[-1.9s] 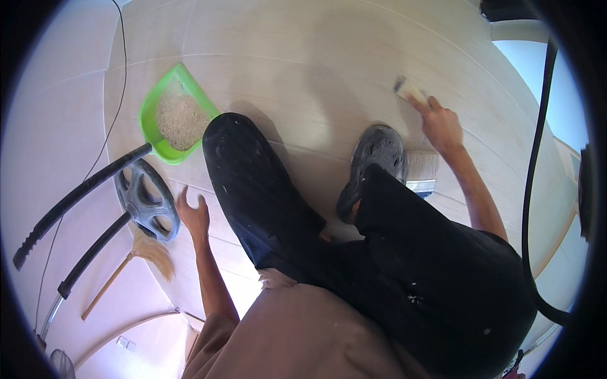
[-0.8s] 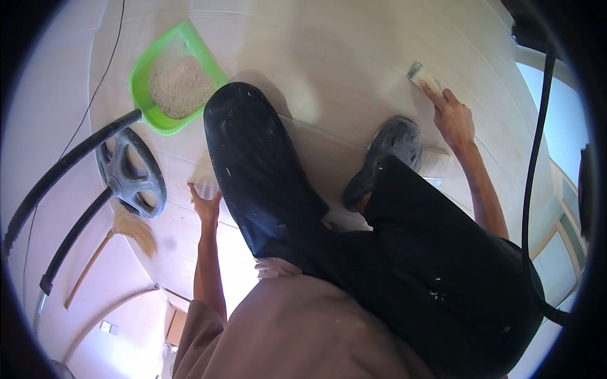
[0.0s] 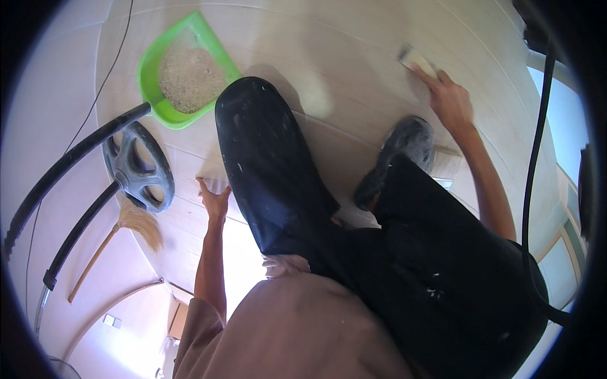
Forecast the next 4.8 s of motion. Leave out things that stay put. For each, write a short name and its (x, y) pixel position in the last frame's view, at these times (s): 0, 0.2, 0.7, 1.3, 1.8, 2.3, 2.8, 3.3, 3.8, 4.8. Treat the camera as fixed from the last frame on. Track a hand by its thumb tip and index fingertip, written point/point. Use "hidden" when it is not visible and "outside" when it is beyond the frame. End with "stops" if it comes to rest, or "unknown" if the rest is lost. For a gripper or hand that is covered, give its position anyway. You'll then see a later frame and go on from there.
metal putty scraper: (420, 64) (411, 58) (422, 64) (412, 55) (417, 61) (394, 46) (408, 57) (475, 120) (473, 122) (469, 116)
left hand: (232, 183)/(197, 176) (233, 185)/(198, 177) (233, 182)/(197, 174) (234, 182)/(197, 177) (233, 184)/(197, 177) (233, 183)/(197, 176) (232, 184)/(196, 177) (226, 180)/(195, 174) (217, 181)/(189, 175) (220, 181)/(191, 176)
right hand: (435, 89)/(414, 64) (431, 83)/(407, 58) (438, 89)/(415, 65) (430, 80)/(404, 56) (434, 90)/(410, 62) (412, 70)/(388, 48) (422, 81)/(402, 58) (474, 138)/(477, 117) (472, 133)/(471, 118) (473, 131)/(468, 113)

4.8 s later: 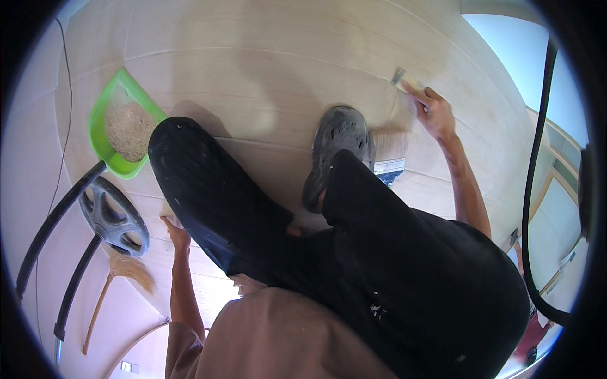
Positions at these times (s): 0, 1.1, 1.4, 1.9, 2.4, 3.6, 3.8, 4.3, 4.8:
metal putty scraper: (409, 86) (398, 80) (416, 95) (408, 99) (412, 93) (409, 103) (395, 97) (398, 95) (376, 85)
right hand: (418, 101)/(407, 84) (401, 95)/(388, 76) (413, 102)/(412, 84) (406, 108)/(400, 88) (414, 101)/(408, 83) (406, 111)/(404, 92) (393, 103)/(388, 84) (395, 103)/(389, 85) (373, 94)/(366, 75)

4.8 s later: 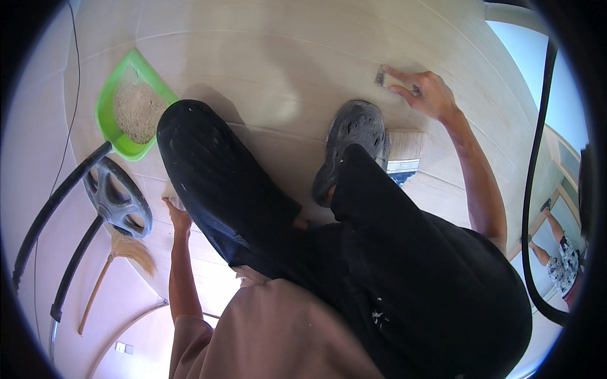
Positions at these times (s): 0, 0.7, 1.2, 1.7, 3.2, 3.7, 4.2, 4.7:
metal putty scraper: (396, 81) (377, 72) (355, 63) (319, 48) (440, 131) stops
wide paintbrush with blue and yellow handle: (403, 165) (403, 165) (403, 165) (403, 165) (403, 165) (407, 146) (213, 13) (249, 86)
left hand: (190, 199)/(167, 197) (192, 197)/(166, 197) (197, 197)/(167, 195) (202, 201)/(168, 197) (187, 192)/(163, 188) (145, 182)/(125, 186) (74, 171)/(74, 176) (75, 179)/(73, 189)
right hand: (392, 90)/(386, 71) (368, 77)/(359, 57) (343, 63)/(332, 44) (307, 51)/(298, 35) (419, 169)/(431, 158) (401, 181)/(411, 172) (265, 28)/(248, 21) (336, 111)/(307, 90)

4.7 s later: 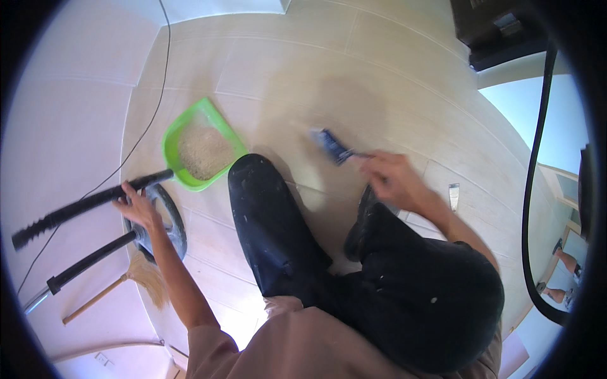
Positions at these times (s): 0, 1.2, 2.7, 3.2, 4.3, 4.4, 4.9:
wide paintbrush with blue and yellow handle: (328, 144) (437, 95) (449, 139) (423, 140) (487, 134) (458, 127) (519, 132)
green dustpan with long black handle: (202, 147) (217, 135) (299, 90) (312, 86) (312, 85) (315, 85) (347, 92)
left hand: (124, 183)/(117, 192) (99, 208)/(92, 218) (86, 131)/(80, 124) (101, 119)/(95, 112) (108, 114)/(105, 109) (114, 112)/(110, 108) (159, 95)/(145, 87)
right hand: (375, 174)/(356, 157) (444, 112)/(433, 106) (434, 139)/(430, 132) (410, 149)/(405, 137) (471, 133)/(468, 120) (447, 127)/(445, 113) (512, 126)/(511, 118)

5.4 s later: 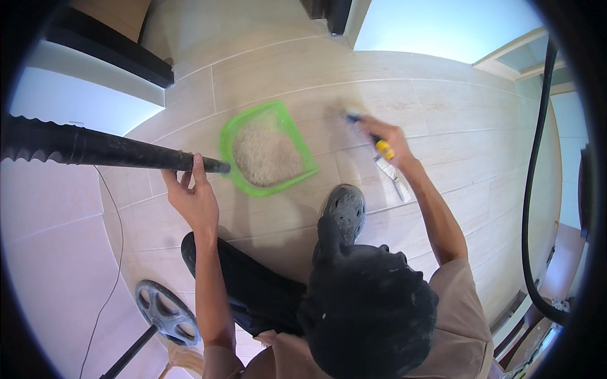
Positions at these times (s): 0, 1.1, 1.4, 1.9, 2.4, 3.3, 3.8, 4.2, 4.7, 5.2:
metal putty scraper: (394, 177) (394, 177) (394, 177) (394, 177) (394, 177) (394, 177) (394, 177) (367, 223) (307, 209) (315, 194)
wide paintbrush with blue and yellow handle: (362, 126) (325, 130) (322, 129) (270, 159) (310, 103) (395, 194) (400, 271) (403, 278) stops
green dustpan with long black handle: (267, 151) (263, 149) (259, 152) (247, 157) (247, 157) (247, 156) (265, 124) (266, 125) (271, 131) (271, 131)
left hand: (197, 156)/(179, 151) (191, 162)/(172, 159) (190, 164)/(174, 163) (181, 172)/(167, 172) (174, 178)/(159, 177) (167, 170)/(146, 168) (181, 134)/(158, 124) (185, 144)/(153, 141) (314, 221)/(313, 221) (320, 204)/(310, 205)
right hand: (369, 133)/(361, 123) (318, 153)/(314, 144) (315, 152)/(311, 140) (285, 167)/(278, 160) (304, 131)/(299, 121) (409, 199)/(414, 190) (410, 267)/(413, 272) (368, 235)/(379, 217) (312, 233)/(320, 216) (336, 252)/(337, 240)

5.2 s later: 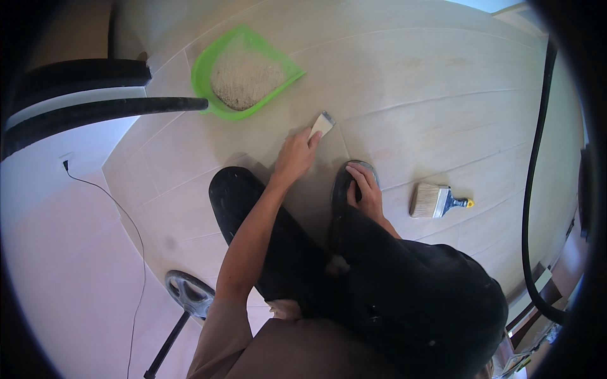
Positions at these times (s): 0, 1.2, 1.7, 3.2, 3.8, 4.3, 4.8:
metal putty scraper: (319, 130) (329, 123) (342, 120) (370, 110) (376, 107) (382, 109) (401, 102)
left hand: (320, 133)/(311, 139) (327, 128)/(313, 131) (339, 125)/(325, 129) (368, 114)/(350, 120) (373, 113)/(359, 116) (387, 114)/(370, 118) (402, 107)/(386, 111)
right hand: (354, 182)/(350, 167) (352, 190)/(348, 170) (352, 193)/(348, 170) (354, 197)/(348, 171) (354, 197)/(347, 172) (353, 197)/(346, 173) (350, 200)/(344, 174)

